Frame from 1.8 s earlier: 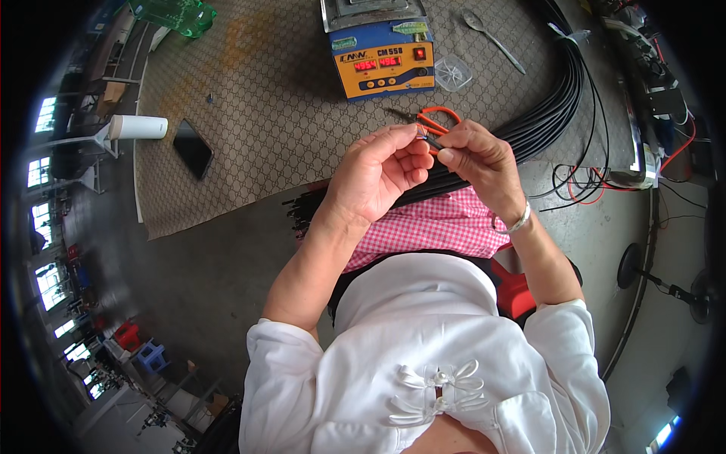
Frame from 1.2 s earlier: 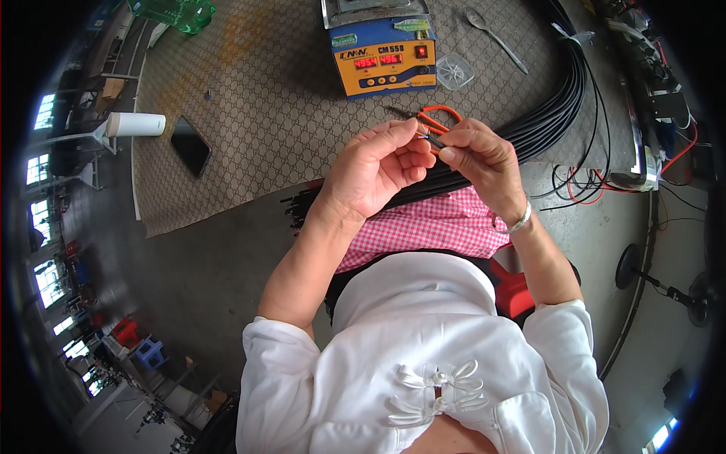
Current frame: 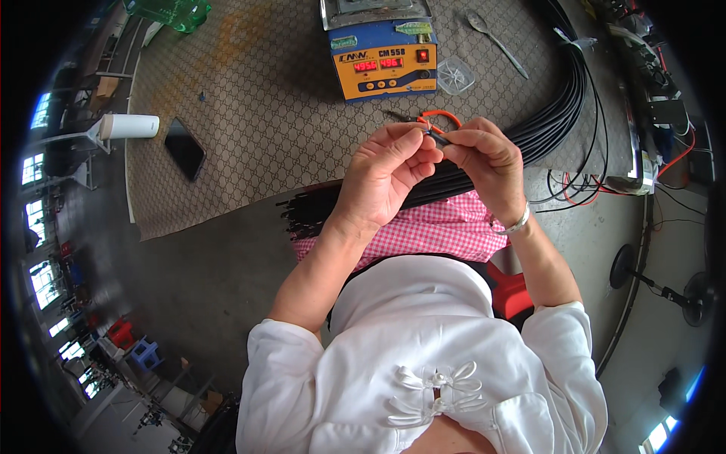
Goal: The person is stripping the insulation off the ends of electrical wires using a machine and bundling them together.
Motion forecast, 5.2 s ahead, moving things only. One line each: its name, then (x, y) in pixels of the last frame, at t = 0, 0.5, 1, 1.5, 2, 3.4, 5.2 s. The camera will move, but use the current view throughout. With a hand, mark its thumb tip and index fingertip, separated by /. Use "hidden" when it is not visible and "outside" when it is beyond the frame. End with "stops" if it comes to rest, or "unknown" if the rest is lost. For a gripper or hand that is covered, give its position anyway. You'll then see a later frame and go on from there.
single black cable with stripped end: (439, 138) (437, 131) (444, 123) (476, 85) (474, 78) outside outside
left hand: (406, 129)/(421, 128) (403, 120)/(420, 122) (408, 109)/(428, 112) (418, 126)/(433, 126) (428, 155)/(436, 155) (417, 168)/(423, 167) (423, 170)/(427, 170)
right hand: (448, 153)/(448, 138) (447, 148)/(447, 133) (457, 139)/(454, 123) (491, 92)/(487, 84) (496, 79)/(484, 76) outside outside

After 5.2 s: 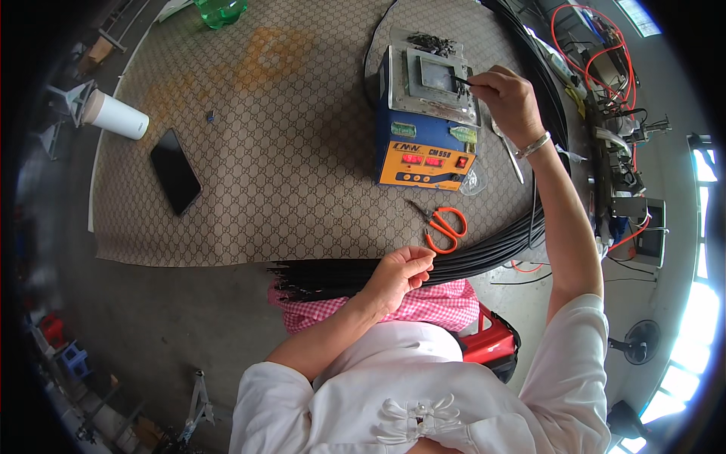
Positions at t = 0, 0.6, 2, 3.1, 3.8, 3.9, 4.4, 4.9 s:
single black cable with stripped end: (464, 82) (454, 84) (456, 81) (452, 136) (447, 146) (446, 146) (441, 156) (449, 181)
right hand: (477, 87)/(473, 80) (467, 86)/(465, 83) (468, 73)/(464, 75) (471, 143)/(458, 139) (465, 157)/(454, 151) (464, 157)/(453, 153) (456, 169)/(450, 166) (461, 170)/(454, 170)

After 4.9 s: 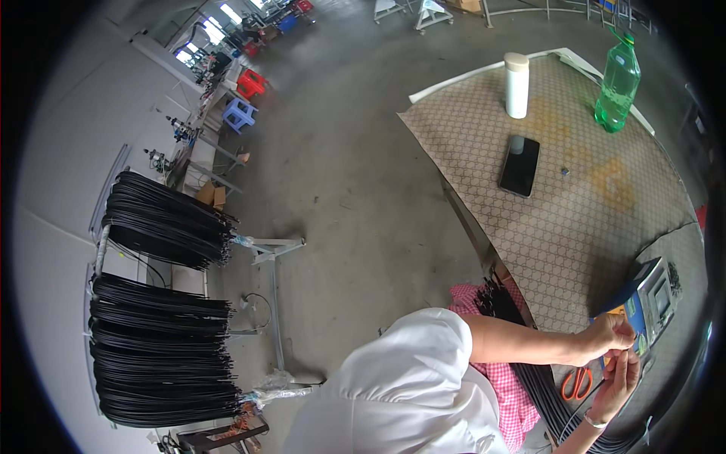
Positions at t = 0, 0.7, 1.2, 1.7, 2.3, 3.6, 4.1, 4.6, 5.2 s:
single black cable with stripped end: (618, 353) (617, 355) (612, 359) (609, 363) (608, 368) (555, 371) (549, 378) (547, 382) (544, 382)
orange-handled scissors: (579, 376) (579, 376) (579, 376) (579, 376) (579, 376) (580, 375) (571, 399) stops
left hand: (632, 339)/(631, 340) (620, 345)/(624, 343) (617, 348)/(619, 347) (614, 350)/(617, 351) (614, 351)/(617, 354) (579, 354)/(587, 352) (575, 362)/(583, 358) (576, 367)/(583, 362) (575, 365)/(580, 365)
right hand: (627, 355)/(624, 351) (609, 361)/(614, 361) (603, 367)/(607, 369) (602, 372)/(603, 374) (601, 375)/(603, 378) (579, 374)/(590, 363) (578, 391)/(560, 398) (574, 392)/(558, 399) (573, 395)/(558, 395)

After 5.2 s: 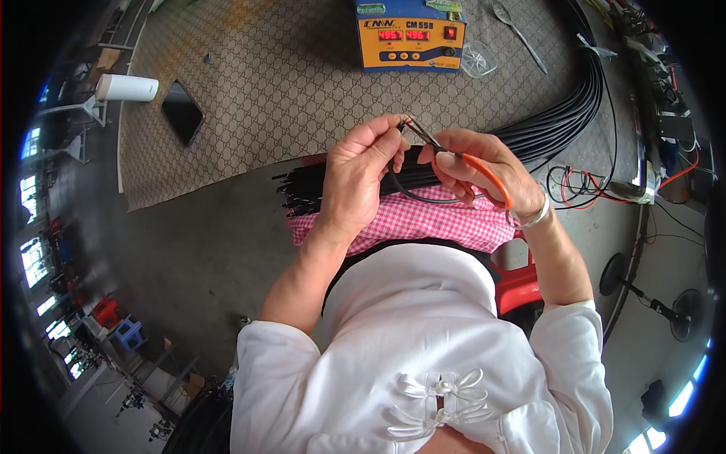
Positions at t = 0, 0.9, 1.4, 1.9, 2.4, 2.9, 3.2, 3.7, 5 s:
single black cable with stripped end: (398, 185) (401, 184) (399, 183) (399, 183) (399, 181) (393, 183) (401, 198) (405, 200) (408, 184)
orange-handled scissors: (454, 158) (457, 159) (453, 157) (451, 156) (449, 155) (449, 156) (432, 160) (422, 159) (432, 113)
left hand: (395, 130)/(407, 119) (404, 132)/(409, 118) (402, 131)/(405, 119) (401, 130)/(402, 118) (401, 130)/(400, 116) (402, 134)/(400, 122) (393, 149)/(394, 134) (389, 150)/(387, 144) (398, 152)/(399, 140)
right hand: (441, 149)/(436, 166) (449, 151)/(443, 168) (443, 152)/(432, 164) (441, 147)/(438, 165) (439, 146)/(436, 167) (439, 146)/(436, 170) (422, 146)/(419, 170) (414, 144)/(411, 169) (438, 103)/(432, 85)

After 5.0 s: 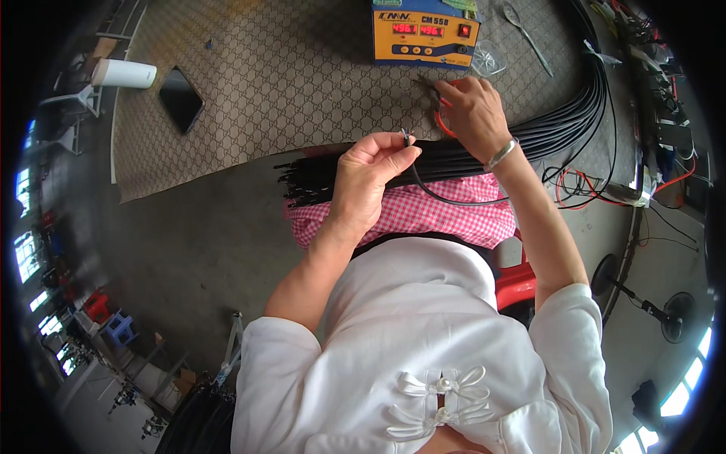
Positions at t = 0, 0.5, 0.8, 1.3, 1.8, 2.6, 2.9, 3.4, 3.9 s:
single black cable with stripped end: (417, 178) (422, 129) (422, 132) (430, 131) (436, 144) (437, 143) (434, 132) (439, 127) (437, 117)
orange-handled scissors: (440, 108) (452, 94) stops
left hand: (408, 146)/(409, 134) (394, 111)/(420, 117) (393, 110)/(421, 122) (400, 118)/(423, 117) (407, 130)/(425, 122) (410, 123)/(424, 122) (394, 102)/(417, 116) (398, 105)/(423, 109) (407, 105)/(423, 96)
right hand: (446, 98)/(441, 81) (432, 144)/(431, 147) (432, 150)/(434, 151) (439, 151)/(440, 152) (443, 162)/(446, 162) (445, 159)/(447, 158) (445, 150)/(444, 147) (450, 144)/(446, 140) (449, 134)/(445, 135)

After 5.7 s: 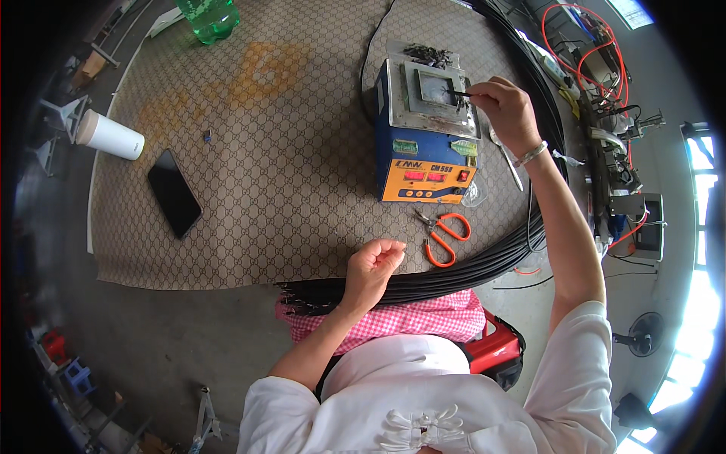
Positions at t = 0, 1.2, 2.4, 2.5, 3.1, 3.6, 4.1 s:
single black cable with stripped end: (462, 94) (464, 182) (478, 257) (477, 257) (434, 299) (410, 301) (408, 299)
orange-handled scissors: (440, 232) (440, 232) (440, 232) (440, 232) (435, 227) (426, 231) (464, 277)
left hand: (402, 253)/(403, 248) (432, 206)/(435, 193) (471, 241)/(476, 243) (473, 241)/(476, 240) (433, 257)/(438, 251) (414, 258)/(419, 248) (412, 254)/(415, 245)
right hand: (475, 95)/(471, 91) (480, 198)/(472, 191) (482, 266)/(477, 260) (481, 265)/(475, 259) (444, 240)/(443, 226) (440, 235)/(433, 214) (469, 275)/(437, 264)

